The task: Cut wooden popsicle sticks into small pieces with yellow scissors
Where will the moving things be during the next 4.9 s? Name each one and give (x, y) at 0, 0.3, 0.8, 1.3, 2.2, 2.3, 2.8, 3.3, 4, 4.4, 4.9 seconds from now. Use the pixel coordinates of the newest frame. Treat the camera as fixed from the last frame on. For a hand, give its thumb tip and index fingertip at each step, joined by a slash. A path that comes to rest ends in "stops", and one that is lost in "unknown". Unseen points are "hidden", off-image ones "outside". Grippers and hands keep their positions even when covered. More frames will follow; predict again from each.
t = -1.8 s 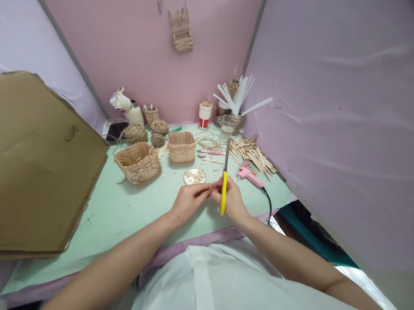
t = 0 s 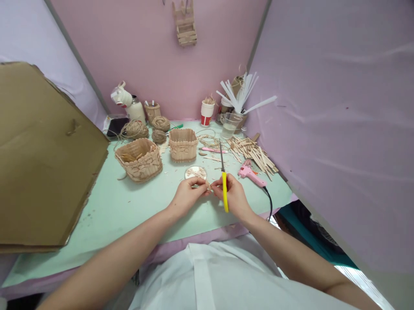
yellow and red scissors: (224, 177) (217, 179) (213, 185) (213, 185) (234, 172) (237, 171) (226, 178) (225, 180) (241, 173) (234, 178) (225, 197)
small wooden stick piece: (210, 187) (209, 189) hidden hidden (217, 191) (217, 190) (213, 192) (212, 202) (219, 194) (216, 190) (209, 179)
left hand: (210, 186)/(209, 187) (208, 189)/(209, 189) (209, 193)/(208, 195) (210, 193)/(211, 194) (218, 193)/(216, 194) (218, 192)/(216, 193) (210, 194)/(212, 196) (206, 196)/(207, 198) (216, 189)/(218, 201) (215, 194)/(213, 193) (210, 183)/(209, 181)
right hand: (214, 188)/(219, 184) (213, 191)/(216, 187) (214, 196)/(216, 191) (214, 196)/(217, 193) (218, 185)/(227, 183) (219, 183)/(229, 182) (218, 192)/(223, 189) (218, 196)/(223, 192) (226, 187)/(233, 185) (221, 190)/(228, 188) (221, 208)/(227, 209)

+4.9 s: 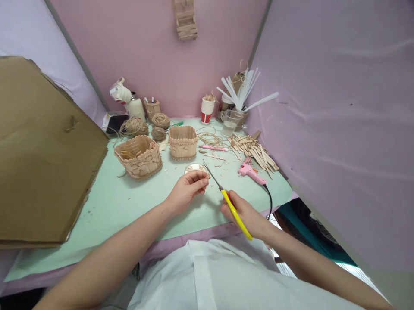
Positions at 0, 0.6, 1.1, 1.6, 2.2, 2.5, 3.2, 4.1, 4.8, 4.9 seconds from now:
yellow and red scissors: (225, 195) (226, 199) (229, 205) (231, 206) (234, 213) (237, 218) (240, 224) (244, 207) (241, 202) (241, 200)
small wooden stick piece: (209, 177) (211, 183) (215, 189) (216, 191) (218, 195) (220, 201) (223, 212) (217, 202) (226, 225) (225, 224)
left hand: (210, 180)/(209, 178) (213, 186)/(211, 185) (219, 192)/(216, 193) (219, 194)/(218, 195) (222, 198)/(221, 200) (222, 203)/(222, 206) (224, 213)/(225, 215) (218, 203)/(220, 205) (230, 231)/(226, 219) (226, 229)/(223, 216)
right hand: (221, 205)/(227, 206) (222, 206)/(229, 215) (226, 212)/(233, 225) (227, 214)/(236, 226) (228, 222)/(238, 231) (232, 229)/(242, 235) (238, 235)/(245, 239) (238, 216)/(244, 223) (228, 219)/(236, 216) (228, 219)/(236, 215)

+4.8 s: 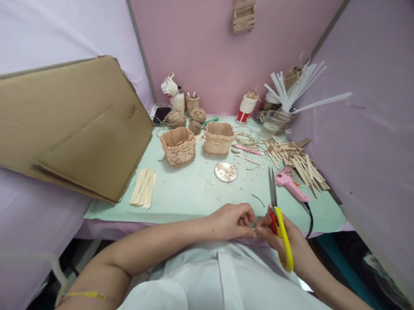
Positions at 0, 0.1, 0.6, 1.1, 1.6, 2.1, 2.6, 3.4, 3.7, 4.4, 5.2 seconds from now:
yellow and red scissors: (277, 212) (277, 210) (273, 211) (273, 211) (274, 210) (276, 205) (287, 193) (272, 200) (282, 198) (276, 210) (273, 212)
small wooden stick piece: (255, 231) (254, 230) (249, 230) (250, 230) (250, 229) (250, 222) (258, 204) (259, 219) (261, 213) (257, 192) (254, 188)
bunch of wide popsicle sticks: (143, 188) (143, 188) (145, 184) (142, 175) (150, 157) stops
left hand: (259, 238)/(256, 225) (256, 235)/(253, 221) (154, 193)/(143, 178) (139, 182)/(140, 170) (150, 161)/(146, 151) (223, 188)/(219, 194) (261, 209)/(258, 204) (258, 218)/(259, 220) (260, 213)/(259, 215) (259, 191)/(257, 191) (257, 191)/(259, 191)
right hand: (258, 226)/(268, 225) (258, 225)/(268, 225) (255, 225)/(265, 226) (255, 224)/(264, 227) (256, 222)/(265, 226) (255, 215)/(265, 219) (261, 200)/(269, 204) (258, 217)/(266, 214) (266, 213)/(273, 213) (270, 218)/(275, 225) (270, 226)/(279, 220)

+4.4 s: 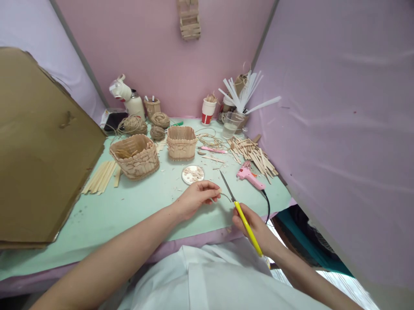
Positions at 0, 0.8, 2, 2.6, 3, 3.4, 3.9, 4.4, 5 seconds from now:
yellow and red scissors: (237, 206) (236, 207) (238, 210) (245, 204) (255, 187) (252, 185) (250, 188) (233, 204) (233, 206)
small wooden stick piece: (219, 193) (217, 189) (217, 192) (223, 195) (225, 196) (228, 200) (222, 196) (218, 190) (219, 191)
left hand: (221, 191)/(220, 191) (219, 192)/(222, 191) (219, 195)/(223, 192) (225, 195)/(224, 195) (226, 197)/(224, 196) (228, 201)/(229, 203) (225, 198)/(225, 197) (220, 191)/(220, 186) (221, 192)/(222, 187)
right hand: (232, 215)/(238, 220) (235, 222)/(242, 214) (236, 222)/(242, 216) (240, 213)/(248, 218) (235, 200)/(244, 199) (231, 196)/(241, 195) (235, 199)/(241, 201) (229, 214)/(237, 209) (228, 215)/(237, 211)

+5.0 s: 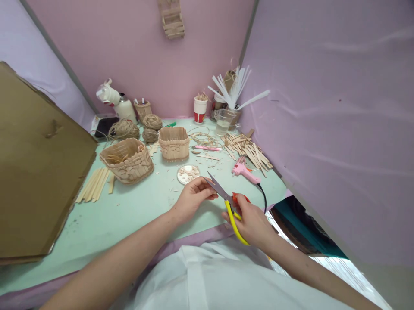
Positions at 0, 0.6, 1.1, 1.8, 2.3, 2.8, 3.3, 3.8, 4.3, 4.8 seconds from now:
yellow and red scissors: (229, 202) (229, 204) (233, 201) (231, 205) (232, 207) (232, 205) (232, 208) (237, 203) (233, 202) (239, 192)
small wooden stick piece: (213, 189) (214, 190) (216, 189) (214, 191) (215, 192) (214, 191) (215, 193) (216, 190) (214, 191) (221, 208)
left hand: (215, 190)/(216, 185) (216, 191)/(217, 187) (217, 191)/(217, 188) (216, 193)/(218, 190) (217, 194)/(218, 193) (217, 193)/(217, 190) (217, 195)/(218, 193) (218, 191)/(218, 189) (218, 192)/(218, 188) (224, 209)/(221, 196)
right hand: (225, 212)/(233, 207) (225, 212)/(233, 211) (229, 210)/(237, 214) (228, 215)/(234, 206) (230, 216)/(237, 215) (229, 218)/(235, 207) (231, 218)/(236, 212) (233, 213)/(241, 217) (230, 213)/(238, 217) (221, 204)/(228, 201)

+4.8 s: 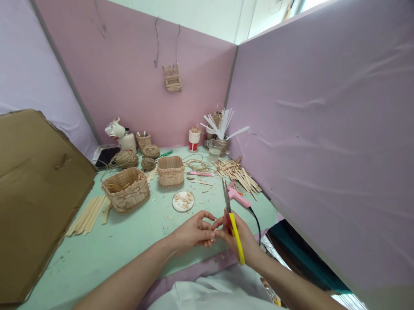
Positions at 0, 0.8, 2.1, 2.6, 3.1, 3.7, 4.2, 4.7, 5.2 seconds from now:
yellow and red scissors: (231, 216) (232, 216) (221, 222) (222, 224) (223, 226) (230, 234) (234, 227) (227, 232) (227, 232)
small wooden stick piece: (215, 233) (216, 246) (202, 209) (202, 213) (204, 215) (212, 222) (211, 217) (208, 216) (207, 217)
left hand: (217, 235)/(215, 221) (217, 255)/(220, 231) (204, 210)/(204, 208) (206, 214)/(208, 210) (206, 216)/(210, 212) (213, 224)/(214, 223) (214, 219)/(213, 216) (210, 219)/(211, 215) (210, 219)/(211, 215)
right hand: (215, 229)/(222, 227) (217, 240)/(225, 236) (220, 230)/(226, 225) (220, 233)/(227, 227) (221, 234)/(229, 230) (227, 242)/(236, 245) (230, 239)/(236, 244) (232, 243)/(232, 241) (230, 242)/(234, 238)

